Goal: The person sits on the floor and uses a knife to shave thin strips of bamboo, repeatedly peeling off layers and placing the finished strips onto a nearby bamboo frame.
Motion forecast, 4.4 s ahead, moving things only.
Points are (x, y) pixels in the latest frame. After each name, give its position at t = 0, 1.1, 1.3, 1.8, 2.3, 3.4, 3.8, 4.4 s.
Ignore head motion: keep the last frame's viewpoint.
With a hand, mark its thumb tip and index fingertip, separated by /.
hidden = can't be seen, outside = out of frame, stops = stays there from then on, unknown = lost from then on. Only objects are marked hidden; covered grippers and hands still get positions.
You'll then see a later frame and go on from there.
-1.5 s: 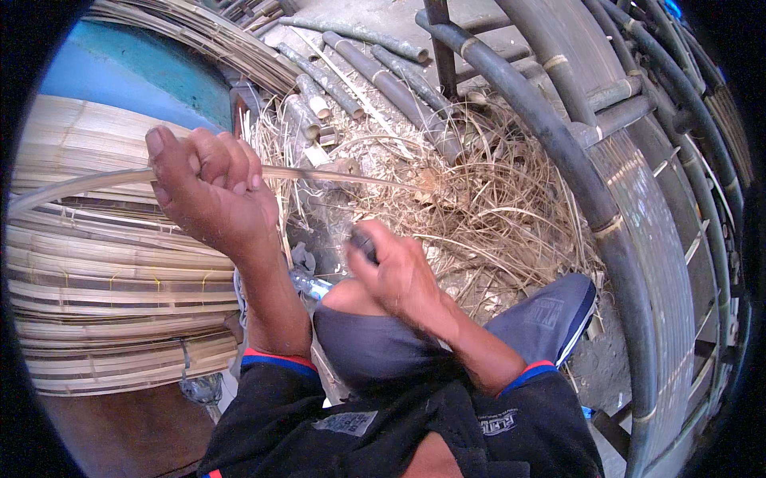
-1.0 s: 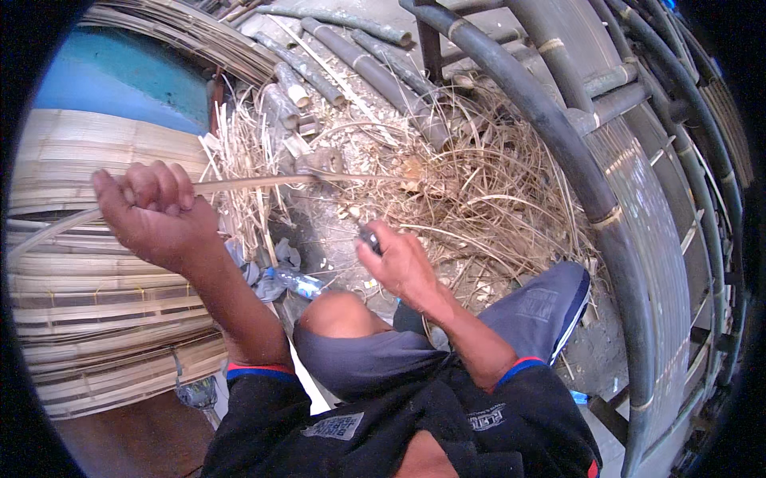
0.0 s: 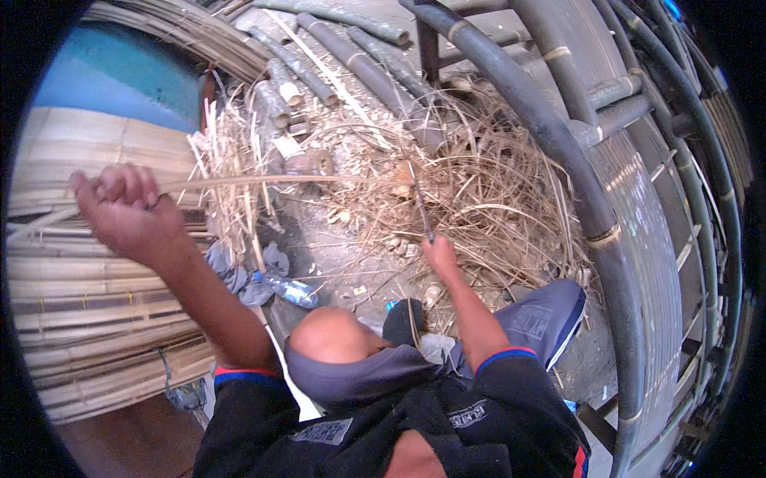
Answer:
long pale bamboo strip: (191, 184) (169, 211) (181, 203) (182, 203) (173, 215) (176, 244) (183, 235) (215, 220)
long knife with dark handle: (420, 201) (280, 115) (259, 152) (247, 154) (266, 182) (255, 205) (326, 194) (348, 190)
left hand: (76, 180)/(109, 202) (76, 189)/(141, 155) (87, 175)/(147, 144) (111, 160)/(143, 176) (88, 204)/(116, 198) (72, 274)/(99, 252) (72, 270)/(99, 256) (124, 230)/(155, 221)
right hand: (422, 238)/(430, 243) (316, 255)/(322, 226) (311, 248)/(323, 227) (307, 239)/(322, 216) (317, 243)/(329, 230) (321, 246)/(331, 239) (344, 225)/(355, 220) (360, 219)/(372, 219)

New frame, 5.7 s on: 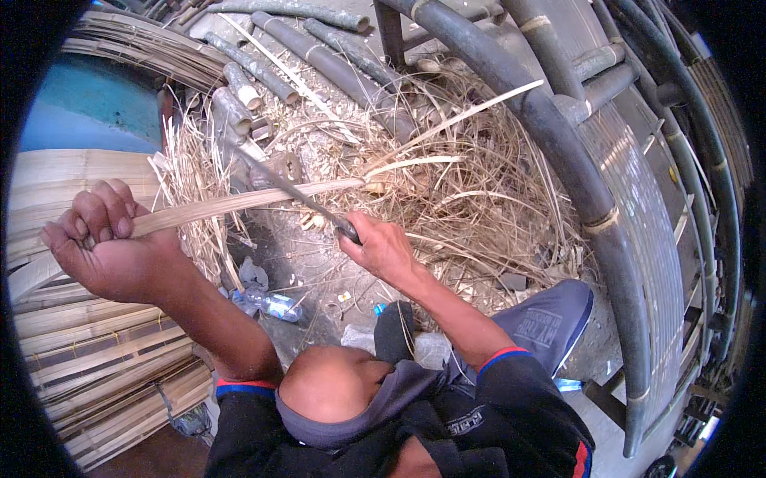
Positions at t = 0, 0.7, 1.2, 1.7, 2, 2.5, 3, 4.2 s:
long pale bamboo strip: (180, 215) (182, 219) (176, 209) (173, 210) (181, 238) (173, 225) (185, 212) (190, 231)
long knife with dark handle: (293, 192) (321, 200) (393, 198) (395, 215) (199, 205) (398, 204) (401, 197) (359, 208)
left hand: (46, 222)/(90, 235) (49, 222)/(91, 239) (52, 207)/(86, 212) (66, 235)/(95, 210) (58, 278)/(116, 253) (62, 253)/(112, 245) (61, 237)/(100, 240) (78, 232)/(124, 258)
right hand: (354, 231)/(361, 217) (375, 237)/(384, 228) (407, 239)/(416, 236) (400, 253)/(409, 248) (279, 267)/(287, 247) (399, 236)/(408, 233) (404, 235)/(413, 234) (372, 242)/(383, 237)

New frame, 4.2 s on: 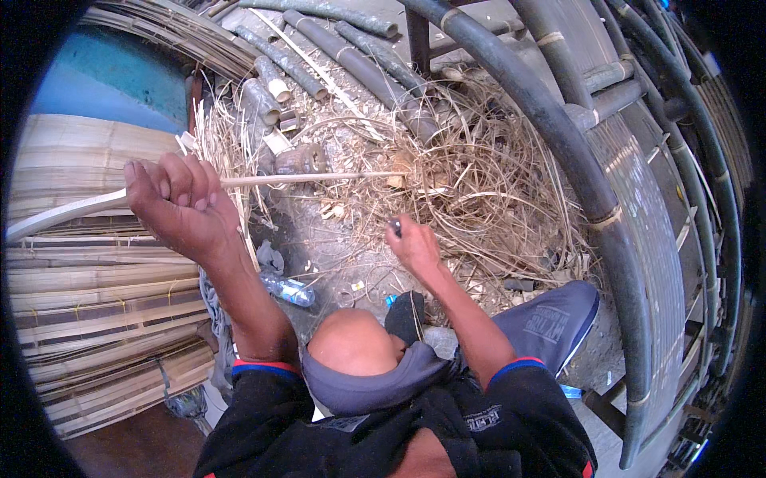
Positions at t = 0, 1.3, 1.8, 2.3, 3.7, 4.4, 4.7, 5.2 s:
long pale bamboo strip: (237, 182) (219, 161) (401, 149) (500, 141) (150, 199) (158, 222) (181, 202) (223, 165)
long knife with dark handle: (381, 197) (417, 184) (592, 133) (551, 102) (294, 153) (284, 165) (340, 160) (363, 167)
left hand: (125, 165)/(165, 199) (107, 155)/(124, 164) (303, 113)/(317, 145) (475, 150)/(459, 135) (62, 182)/(104, 173) (50, 251)/(76, 212) (160, 183)/(198, 187) (202, 139)/(248, 153)
right hand: (391, 230)/(401, 226) (424, 244)/(434, 251) (570, 219)/(516, 207) (525, 212)/(515, 201) (328, 236)/(338, 220) (331, 225)/(345, 217) (359, 204)/(371, 209) (380, 223)/(393, 226)

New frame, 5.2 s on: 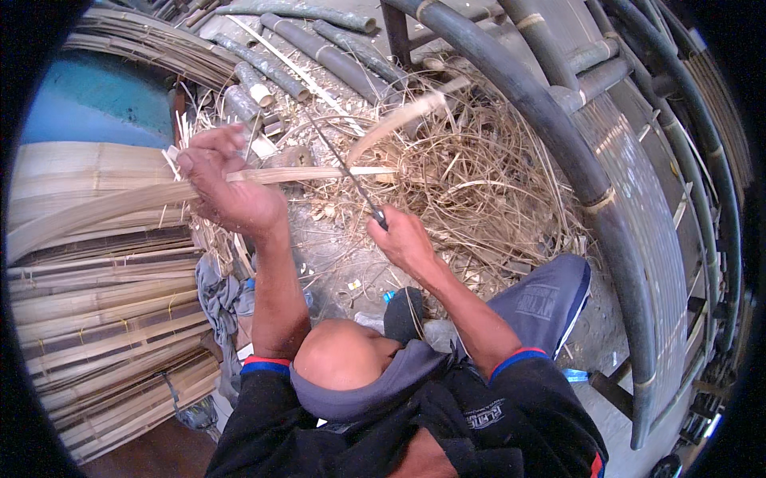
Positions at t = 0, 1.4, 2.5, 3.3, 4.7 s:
long pale bamboo strip: (197, 186) (223, 186) (233, 182) (166, 175) (148, 238)
long knife with dark handle: (345, 167) (368, 178) (402, 184) (410, 190) (286, 205)
left hand: (174, 164)/(221, 171) (152, 178)/(179, 155) (150, 183)/(176, 162) (64, 204)/(81, 164) (29, 314)/(72, 258)
right hand: (367, 222)/(380, 224) (383, 210)/(392, 211) (396, 220)/(404, 220) (416, 234)/(424, 231) (343, 248)/(352, 238)

